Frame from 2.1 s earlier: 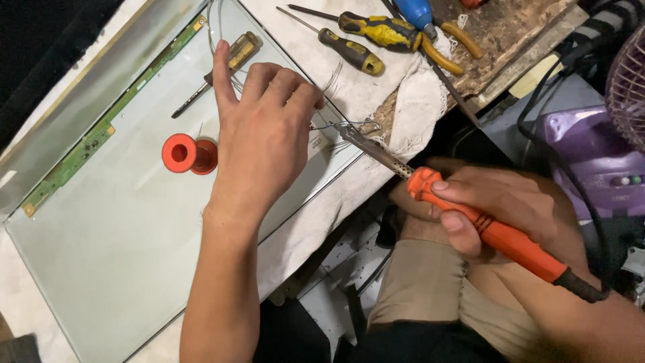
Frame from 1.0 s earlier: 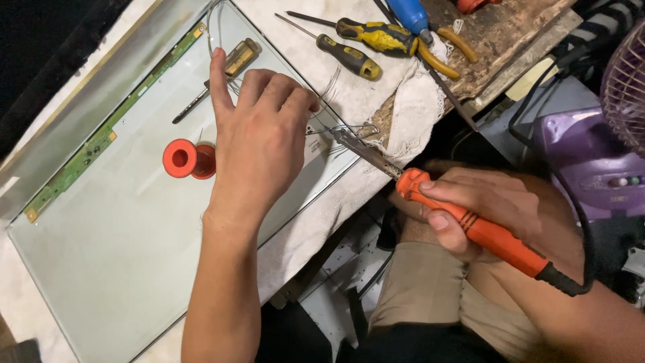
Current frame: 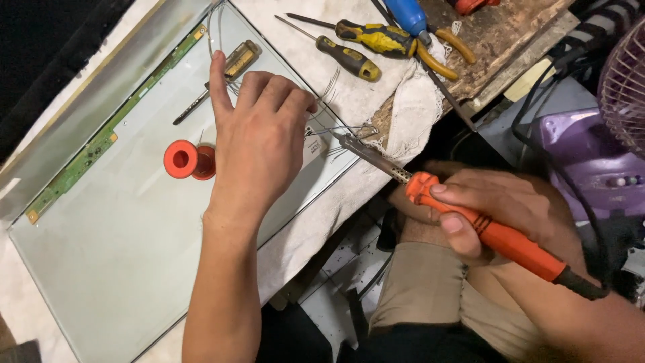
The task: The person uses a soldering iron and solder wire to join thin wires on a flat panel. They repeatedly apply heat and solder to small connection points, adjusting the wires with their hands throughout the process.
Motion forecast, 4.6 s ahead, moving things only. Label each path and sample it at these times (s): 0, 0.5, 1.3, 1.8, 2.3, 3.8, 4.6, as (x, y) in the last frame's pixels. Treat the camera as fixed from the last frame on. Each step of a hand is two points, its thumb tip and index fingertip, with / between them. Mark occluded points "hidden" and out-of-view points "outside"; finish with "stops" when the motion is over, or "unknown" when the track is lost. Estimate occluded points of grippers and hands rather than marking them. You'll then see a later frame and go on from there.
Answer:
orange soldering iron: (443, 200) (442, 198) (443, 207) (457, 212) (513, 223) (524, 197) outside
bundle of thin gray wires: (321, 118) (321, 118) (319, 117) (319, 116) (311, 107) (304, 106) (279, 101)
left hand: (294, 105)/(306, 108) (292, 106)/(303, 108) (288, 104)/(299, 106) (288, 124)/(304, 99) (327, 122)/(304, 142) (302, 116)/(297, 125) (268, 136)/(268, 88)
right hand: (450, 210)/(441, 187) (445, 214)/(437, 191) (474, 221)/(462, 191) (468, 225)/(454, 201) (562, 240)/(521, 215) (562, 213)/(535, 187) outside

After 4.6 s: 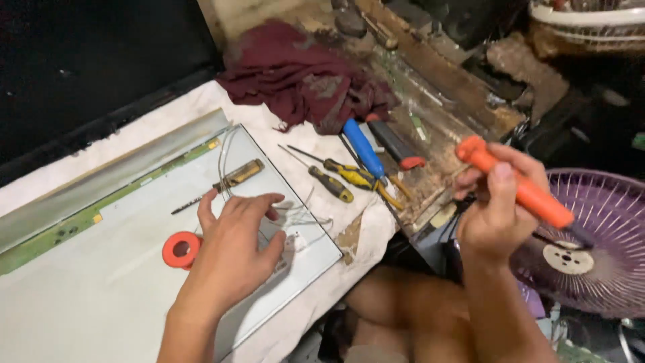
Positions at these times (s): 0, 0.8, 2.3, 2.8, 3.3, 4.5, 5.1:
orange soldering iron: (486, 162) outside hidden hidden hidden hidden hidden
bundle of thin gray wires: (287, 210) (251, 217) (272, 217) (248, 211) (253, 212) (281, 216) (285, 215)
left hand: (279, 236)/(282, 201) (232, 197)/(219, 197) (250, 209)/(256, 193) (280, 249)/(287, 224) (277, 245)/(283, 235) (262, 231)/(264, 231) (276, 223)/(276, 219)
right hand: (502, 166)/(498, 152) outside (318, 231)/(308, 228) (319, 217)/(311, 211) (313, 224)/(308, 219) (308, 212)/(302, 208) (295, 212)/(301, 217)

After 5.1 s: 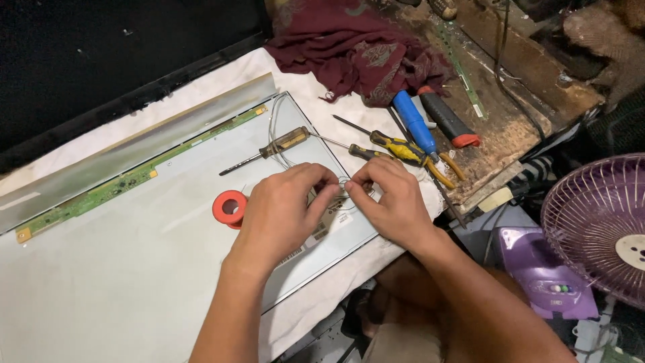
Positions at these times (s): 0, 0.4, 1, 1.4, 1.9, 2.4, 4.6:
bundle of thin gray wires: (341, 182) (326, 182) (333, 186) (344, 183) (341, 184) (338, 182) (334, 184)
left hand: (332, 188)/(331, 186) (311, 181)/(308, 188) (322, 190)/(321, 180) (338, 194)/(334, 184) (332, 188)/(329, 175) (342, 190)/(341, 186) (330, 203)/(321, 199)
right hand: (348, 181)/(354, 187) (341, 193)/(342, 190) (347, 188)/(344, 183) (362, 184)/(354, 177) (359, 183)/(350, 177) (348, 184)/(351, 178) unknown

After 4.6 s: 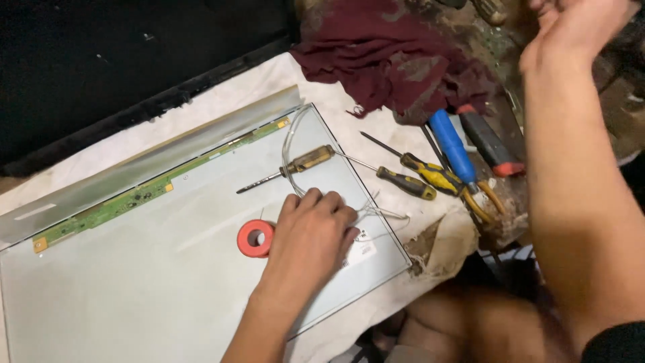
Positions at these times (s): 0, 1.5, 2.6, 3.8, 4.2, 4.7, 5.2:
orange soldering iron: hidden (504, 213) (505, 233) (499, 235) (502, 235) (504, 239) (505, 240)
bundle of thin gray wires: (361, 209) (373, 209) (385, 211) stops
left hand: (356, 229)/(346, 223) (362, 203)/(363, 202) (371, 193)/(375, 198) stops

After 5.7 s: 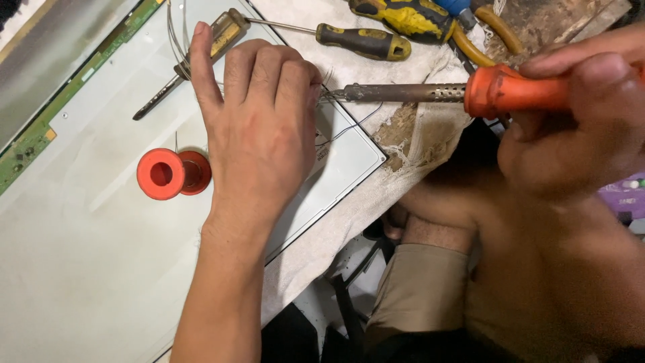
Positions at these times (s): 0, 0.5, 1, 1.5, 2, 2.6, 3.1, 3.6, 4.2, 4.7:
orange soldering iron: (515, 92) (516, 92) (519, 94) (516, 94) (513, 94) (529, 89) (537, 75) (567, 44) (382, 102) (394, 81)
red solder spool: (172, 173) (172, 173) (172, 173) (172, 173) (172, 173) (172, 173) (172, 173) (154, 170) (316, 193) (263, 197)
bundle of thin gray wires: (324, 95) (326, 96) (324, 97) (324, 96) (324, 95) (325, 94) (321, 91) (262, 104) stops
left hand: (299, 70)/(302, 82) (301, 74)/(302, 81) (297, 72)/(298, 79) (296, 72)/(297, 80) (300, 73)/(299, 79) (299, 72)/(296, 80) (297, 76)/(294, 79) (196, 170)/(134, 143) (326, 202)/(335, 182) (346, 194)/(329, 179)
right hand: (571, 57)/(538, 79) (550, 64)/(536, 78) (557, 78)/(543, 73) (591, 64)/(544, 75) (558, 59)/(529, 65) (549, 118)/(570, 86) (644, 58)/(557, 66) outside/(593, 21) (361, 148)/(369, 124) (386, 130)/(390, 105)

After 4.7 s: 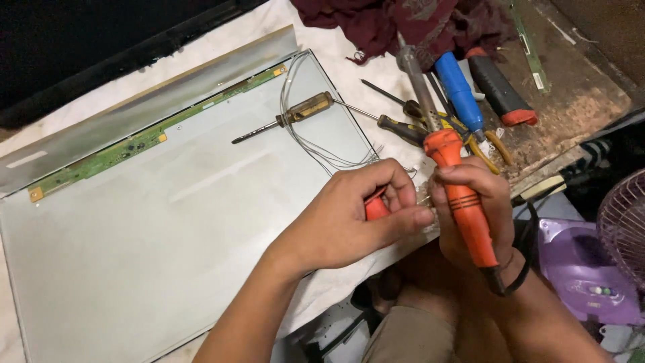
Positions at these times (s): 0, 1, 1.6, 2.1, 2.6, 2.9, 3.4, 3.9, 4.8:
orange soldering iron: (448, 163) (567, 158) (547, 171) (558, 171) (559, 168) (560, 166) (551, 160) (550, 163) (526, 169)
red solder spool: (376, 207) hidden hidden hidden hidden (265, 171) stops
bundle of thin gray wires: (324, 156) (376, 162) (376, 164) (377, 165) (343, 166) (372, 162) (375, 159) (383, 155) (392, 158)
left hand: (422, 217)/(409, 208) (362, 169)/(356, 173) (365, 169)/(357, 176) (366, 170)/(358, 177) (300, 159)/(295, 152) (368, 162)/(354, 157) (367, 165)/(359, 164) (371, 152)/(377, 140) (381, 142)/(386, 149)
right hand: (438, 191)/(443, 176) (568, 184)/(569, 194) (559, 190)/(555, 192) (556, 184)/(566, 203) unknown

